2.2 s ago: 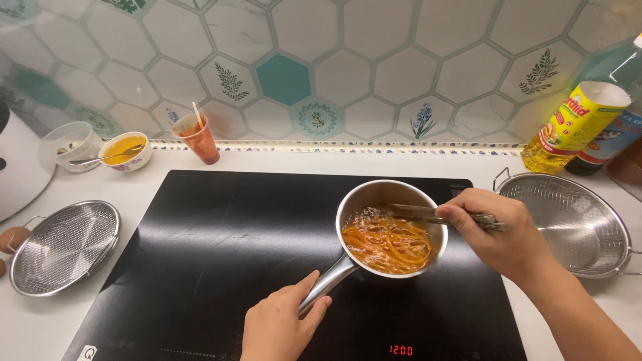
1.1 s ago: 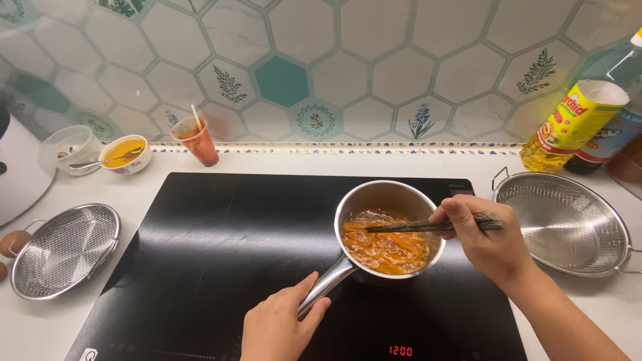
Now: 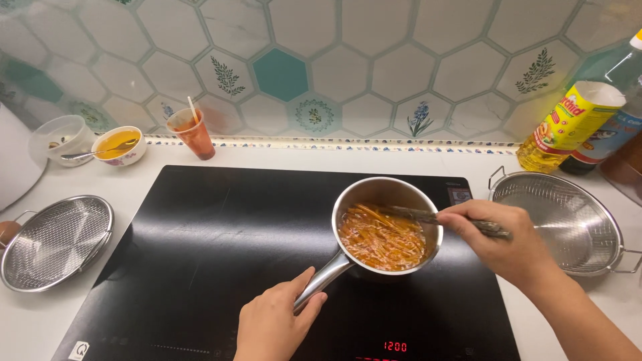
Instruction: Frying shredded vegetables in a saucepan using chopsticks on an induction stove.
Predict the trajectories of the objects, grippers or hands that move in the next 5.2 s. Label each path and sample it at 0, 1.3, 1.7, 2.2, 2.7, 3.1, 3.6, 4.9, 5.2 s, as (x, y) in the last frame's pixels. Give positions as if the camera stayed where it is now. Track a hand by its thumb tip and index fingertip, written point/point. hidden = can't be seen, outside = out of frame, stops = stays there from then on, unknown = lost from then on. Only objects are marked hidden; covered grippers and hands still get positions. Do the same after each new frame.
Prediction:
pair of dark chopsticks: (444, 221) (458, 225) (443, 242) (451, 226) (469, 213) (437, 230) (445, 241) (434, 248) (453, 235)
left hand: (321, 297)/(309, 268) (324, 297)/(312, 267) (325, 298)/(312, 269) (323, 298)/(311, 269) (323, 297)/(311, 268) (321, 298)/(310, 269) (322, 297)/(310, 269) (330, 314)/(315, 275) (331, 316)/(314, 278)
right hand: (447, 224)/(442, 216) (468, 201)/(452, 212) (430, 218)/(434, 227) (475, 187)/(457, 222) (510, 172)/(481, 204) (442, 226)/(436, 232) (450, 243)/(445, 237) (439, 246)/(435, 244) (458, 226)/(452, 229)

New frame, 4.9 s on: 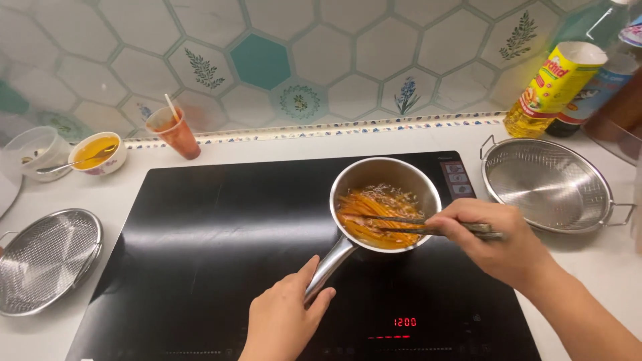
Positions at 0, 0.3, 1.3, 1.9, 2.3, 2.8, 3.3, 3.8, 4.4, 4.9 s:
pair of dark chopsticks: (434, 227) (454, 215) (431, 204) (457, 200) (450, 215) (453, 209) (456, 197) (433, 213) (443, 211) (438, 216)
left hand: (329, 292)/(314, 254) (330, 294)/(313, 258) (324, 280)/(306, 247) stops
right hand: (440, 225)/(435, 223) (460, 205)/(453, 208) (435, 198)/(433, 200) (459, 194)/(452, 196) (460, 206)/(453, 207) (458, 203)/(454, 204) (461, 193)/(456, 192) (443, 209)/(436, 209) (446, 205)/(443, 208) (444, 211)/(440, 210)

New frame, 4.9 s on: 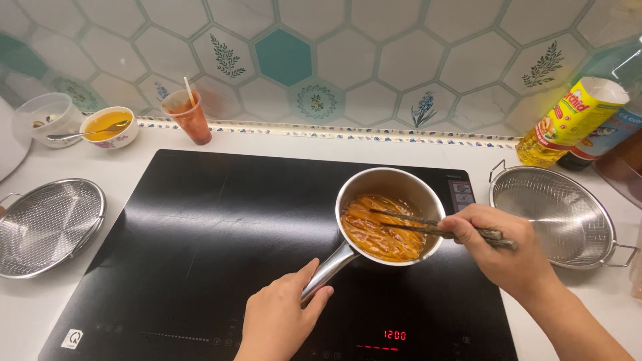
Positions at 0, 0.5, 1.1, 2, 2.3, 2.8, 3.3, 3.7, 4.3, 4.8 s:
pair of dark chopsticks: (444, 230) (446, 222) (458, 218) (447, 235) (438, 240) (460, 222) (471, 218) (477, 210) (452, 233) (447, 235)
right hand: (451, 225)/(446, 223) (442, 220)/(442, 218) (468, 203)/(458, 212) (435, 226)/(431, 220) (427, 229)/(438, 233) (483, 186)/(462, 218) (509, 179)/(480, 210) (487, 190)/(473, 204) (443, 229)/(448, 225) (435, 238)/(438, 230)

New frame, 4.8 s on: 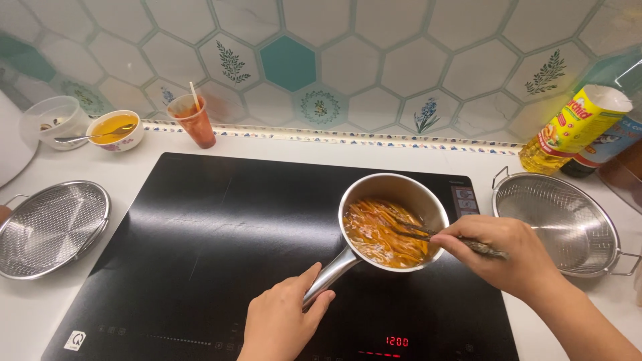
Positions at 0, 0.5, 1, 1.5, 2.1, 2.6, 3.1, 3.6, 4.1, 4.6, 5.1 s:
pair of dark chopsticks: (449, 240) (415, 232) (472, 205) (447, 223) (427, 231) (445, 231) (434, 229) (440, 222) (446, 227) (449, 222) (449, 221)
right hand: (437, 242)/(440, 234) (416, 232)/(414, 230) (530, 177)/(486, 204) (473, 202)/(455, 210) (434, 223)/(428, 224) (442, 228)/(442, 220) (432, 231)/(431, 225) (440, 225)/(438, 217) (440, 226)/(438, 221) (449, 219)/(446, 214) (449, 215)/(447, 212)

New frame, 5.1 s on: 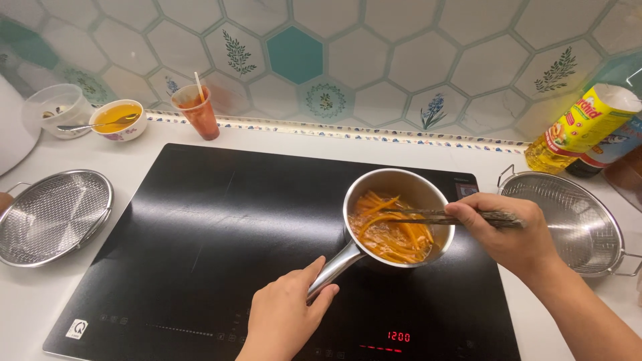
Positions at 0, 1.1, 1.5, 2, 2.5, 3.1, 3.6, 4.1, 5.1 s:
pair of dark chopsticks: (452, 218) (444, 220) (447, 215) (444, 215) (451, 211) (459, 208) (475, 214) (449, 214) (466, 210)
right hand: (453, 212)/(451, 208) (453, 210)/(447, 210) (453, 208)/(444, 211) (446, 208)/(439, 213) (450, 202)/(445, 204) (461, 189)/(454, 198) (470, 188)/(473, 209) (450, 203)/(452, 214) (468, 194)/(465, 204)

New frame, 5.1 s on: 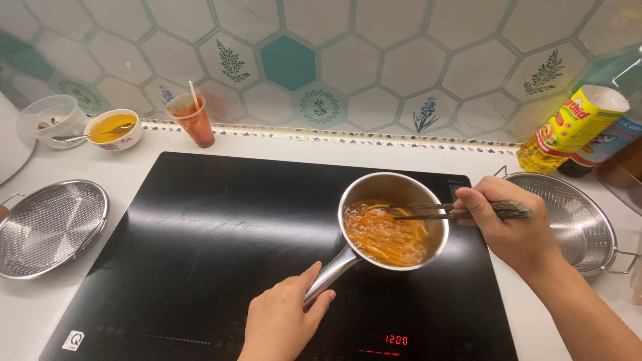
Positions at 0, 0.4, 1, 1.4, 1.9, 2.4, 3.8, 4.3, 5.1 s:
pair of dark chopsticks: (461, 211) (433, 215) (431, 207) (428, 211) (445, 216) (467, 216) (447, 226) (451, 226) (445, 212)
right hand: (463, 195)/(461, 205) (432, 212)/(431, 212) (453, 184)/(439, 204) (438, 195)/(432, 211) (450, 206)/(444, 213) (462, 207)/(461, 207) (450, 216)/(446, 214) (449, 222)/(448, 218) (449, 201)/(445, 203)

